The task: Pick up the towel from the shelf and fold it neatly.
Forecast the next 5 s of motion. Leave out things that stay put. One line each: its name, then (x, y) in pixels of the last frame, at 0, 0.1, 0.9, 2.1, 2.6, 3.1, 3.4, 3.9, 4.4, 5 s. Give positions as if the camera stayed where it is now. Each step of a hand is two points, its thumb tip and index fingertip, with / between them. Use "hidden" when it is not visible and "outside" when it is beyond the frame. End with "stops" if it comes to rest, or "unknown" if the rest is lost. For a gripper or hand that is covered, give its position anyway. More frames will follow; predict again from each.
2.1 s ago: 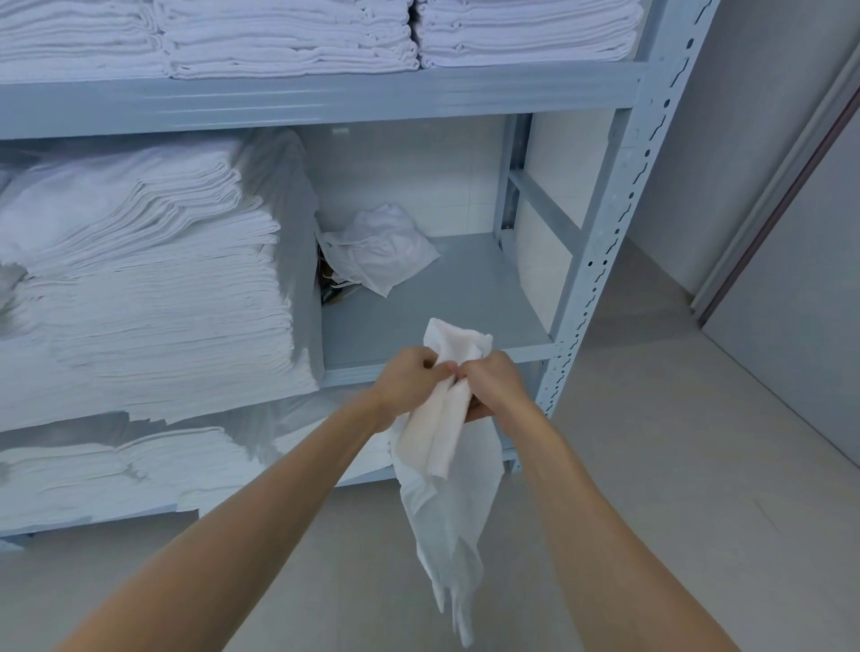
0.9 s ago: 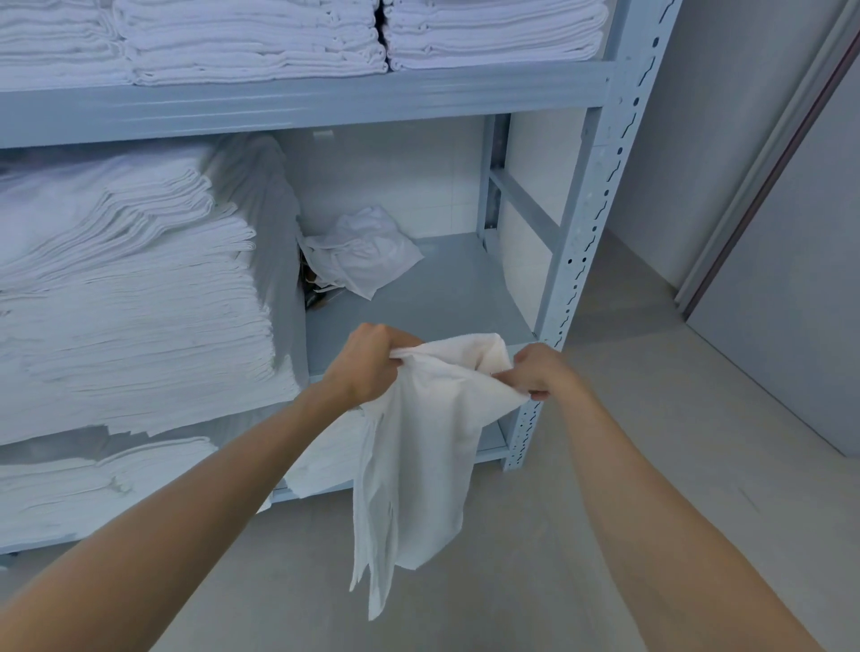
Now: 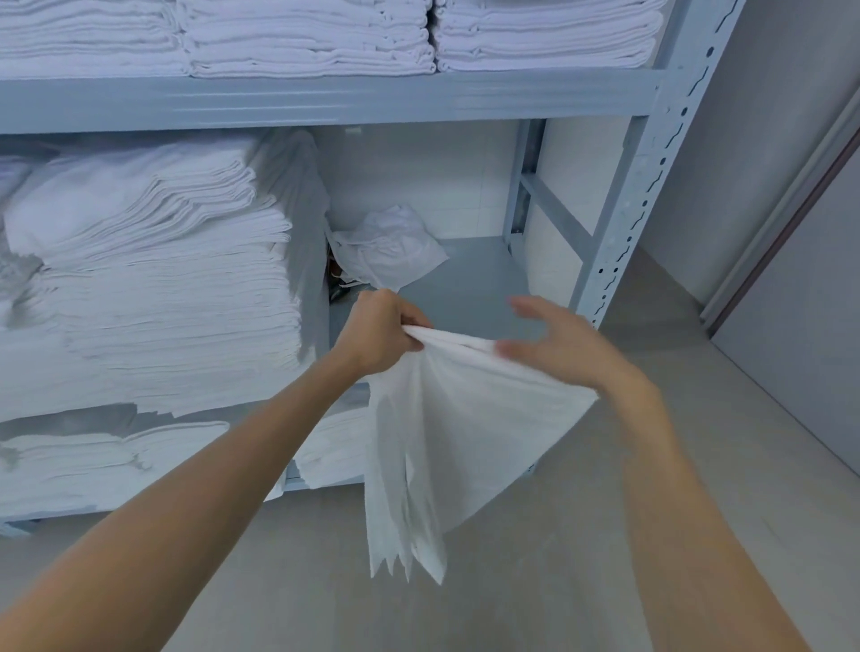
white towel: (454, 428) (456, 443) (407, 418) (514, 341) (465, 474) (463, 481) (465, 452) (476, 465) (486, 456) (518, 424)
left hand: (414, 346)/(428, 334) (421, 350)/(434, 337) (331, 354)/(298, 331) (449, 383)/(455, 396) (477, 340)/(486, 354) (470, 366)/(469, 376) (432, 368)/(434, 363) (410, 352)/(395, 359) (436, 387)/(432, 356) (464, 352)/(447, 331)
right hand: (500, 355)/(510, 308) (446, 395)/(454, 334) (379, 301)/(390, 314) (536, 129)/(531, 114) (551, 332)/(558, 332) (583, 455)/(574, 497) (584, 410)/(560, 417) (583, 346)/(589, 363) (562, 411)/(572, 374) (591, 375)/(615, 366)

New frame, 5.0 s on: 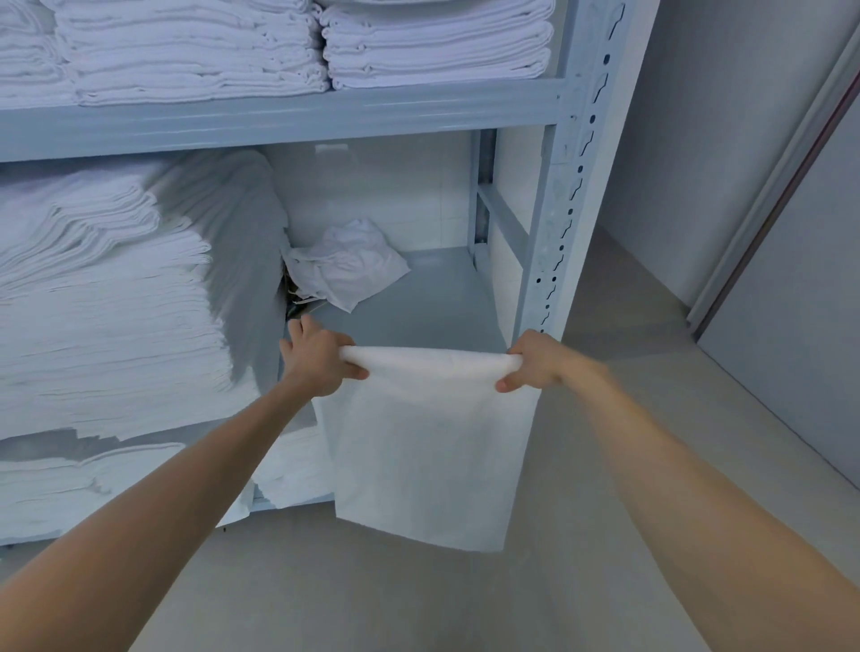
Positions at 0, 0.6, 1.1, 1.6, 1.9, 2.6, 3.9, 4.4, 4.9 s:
white towel: (425, 444) (417, 317) (429, 275) (434, 323) (433, 325) (438, 334) stops
left hand: (369, 371)/(356, 350) (368, 237)/(357, 235) (375, 306)/(385, 299) (385, 350)/(392, 352) (382, 357)/(390, 359) (422, 327)/(418, 320) (360, 323)/(353, 317) (296, 267)/(297, 278) (297, 297)/(303, 297)
right hand: (496, 391)/(520, 382) (465, 235)/(477, 226) (486, 301)/(479, 287) (481, 347)/(493, 336) (495, 344)/(493, 345) (463, 322)/(472, 312) (429, 315)/(439, 312) (353, 285)/(358, 283) (343, 308)/(353, 291)

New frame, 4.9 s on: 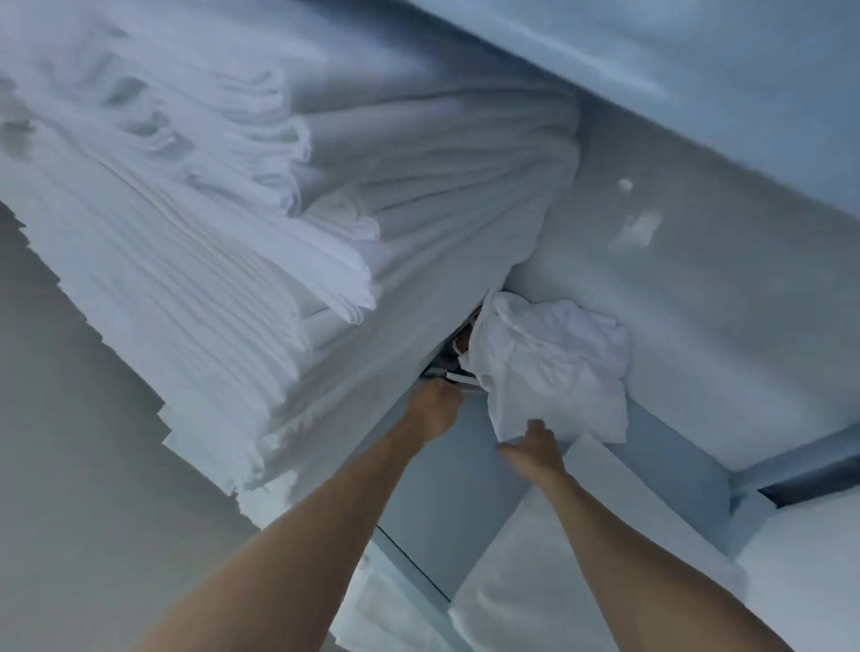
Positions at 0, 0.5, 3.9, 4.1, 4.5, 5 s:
white towel: (551, 366) (553, 362) outside outside hidden hidden
right hand: (498, 447)/(531, 426) (533, 403)/(533, 406) outside outside unknown

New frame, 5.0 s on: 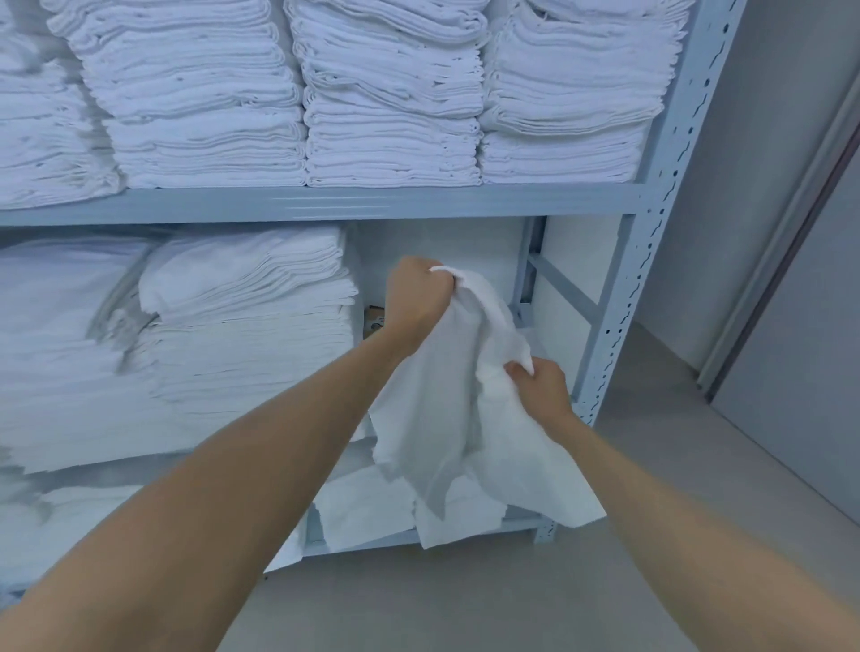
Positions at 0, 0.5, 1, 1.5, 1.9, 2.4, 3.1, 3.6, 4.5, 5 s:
white towel: (464, 403) (457, 442) (427, 494) (456, 473) (476, 471) (510, 534) (495, 526) (485, 552) (436, 542) (467, 504)
left hand: (436, 294)/(443, 297) (408, 290)/(413, 281) (323, 368)/(330, 360) (328, 383)/(298, 408) (427, 386)/(402, 403) (503, 428)/(485, 435) (534, 473)/(519, 464) (461, 450)/(479, 445) (402, 451)/(410, 450) (404, 430)/(399, 419)
right hand: (511, 366)/(523, 384) (529, 396)/(555, 420) (555, 392)/(550, 399) (575, 350)/(581, 373) (568, 395)/(575, 406) (513, 438)/(513, 437) (514, 450)/(501, 445) (508, 434)/(497, 460) (516, 460)/(527, 463) (565, 394)/(561, 402)

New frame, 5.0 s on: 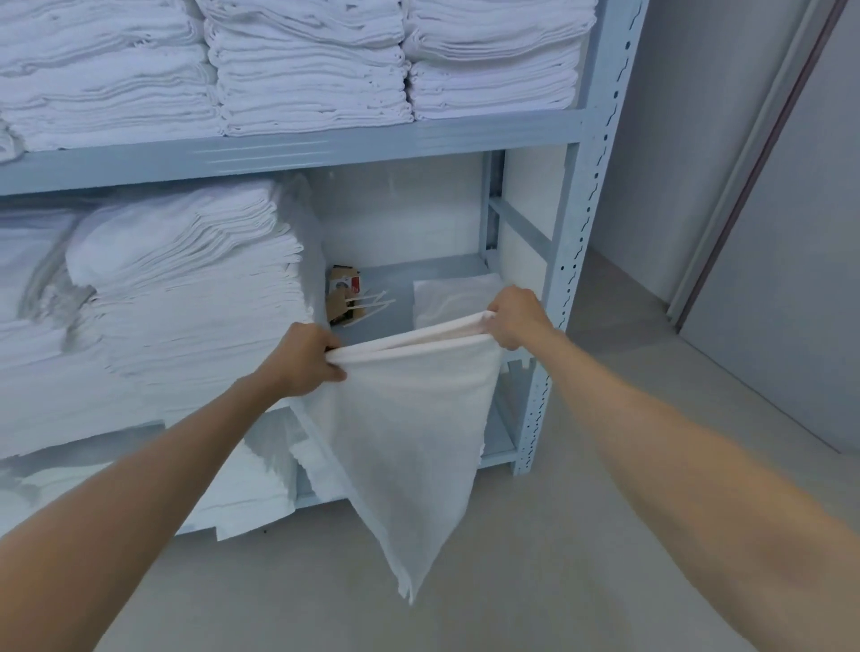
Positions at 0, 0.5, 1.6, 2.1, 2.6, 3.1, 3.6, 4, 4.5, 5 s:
white towel: (410, 437) (399, 482) (436, 352) (457, 360) (428, 442) (432, 463) (417, 447) (433, 453) (439, 447) (485, 459)
left hand: (344, 375)/(339, 366) (392, 368)/(397, 354) (395, 361)/(382, 351) (419, 363)/(420, 361) (438, 308)/(434, 320) (412, 338)/(405, 351) (364, 345)/(362, 355) (360, 342)/(368, 346) (369, 348)/(338, 349) (421, 395)/(416, 367)
right hand: (501, 327)/(497, 335) (415, 376)/(418, 373) (421, 206)/(441, 211) (466, 197)/(461, 204) (490, 345)/(509, 348) (479, 452)/(477, 470) (527, 363)/(505, 376) (528, 340)/(509, 363) (535, 376)/(544, 375) (559, 407)/(562, 372)

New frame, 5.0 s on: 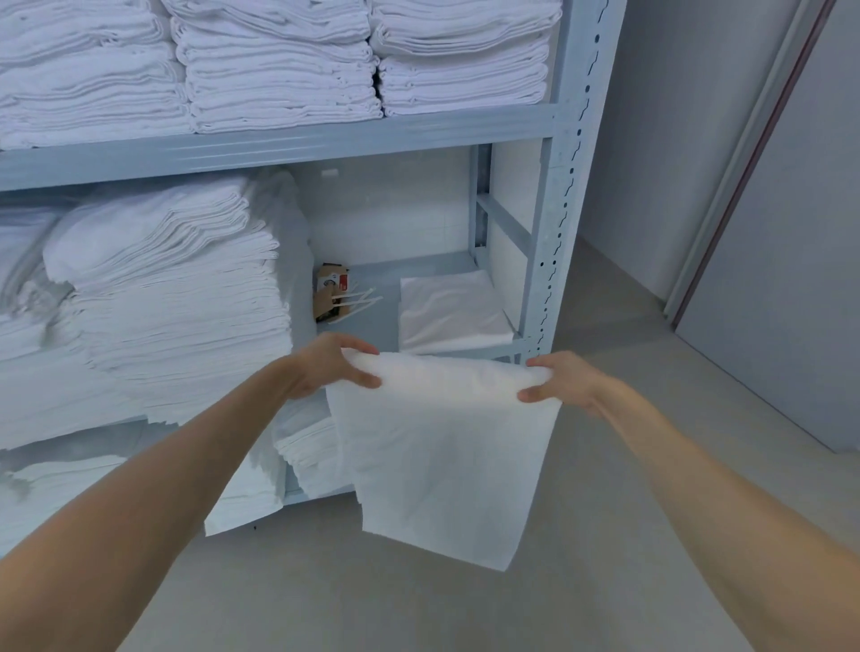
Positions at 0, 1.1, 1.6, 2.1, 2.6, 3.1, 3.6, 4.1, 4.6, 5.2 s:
white towel: (441, 450) (472, 408) (448, 231) (454, 310) stops
left hand: (378, 388)/(377, 360) (408, 341)/(402, 339) (388, 196)/(387, 191) (409, 336)/(418, 325) (410, 328)/(401, 333) (441, 291)/(435, 284) (432, 304)/(420, 295) (430, 284)/(421, 275) (419, 304)/(408, 295) (438, 275)/(432, 282)
right hand: (516, 399)/(525, 365) (536, 342)/(549, 335) (497, 175)/(495, 174) (517, 325)/(504, 320) (501, 319)/(508, 321) (467, 292)/(471, 281) (476, 294)/(484, 286) (466, 277)/(474, 270) (475, 292)/(480, 282) (481, 279)/(482, 286)

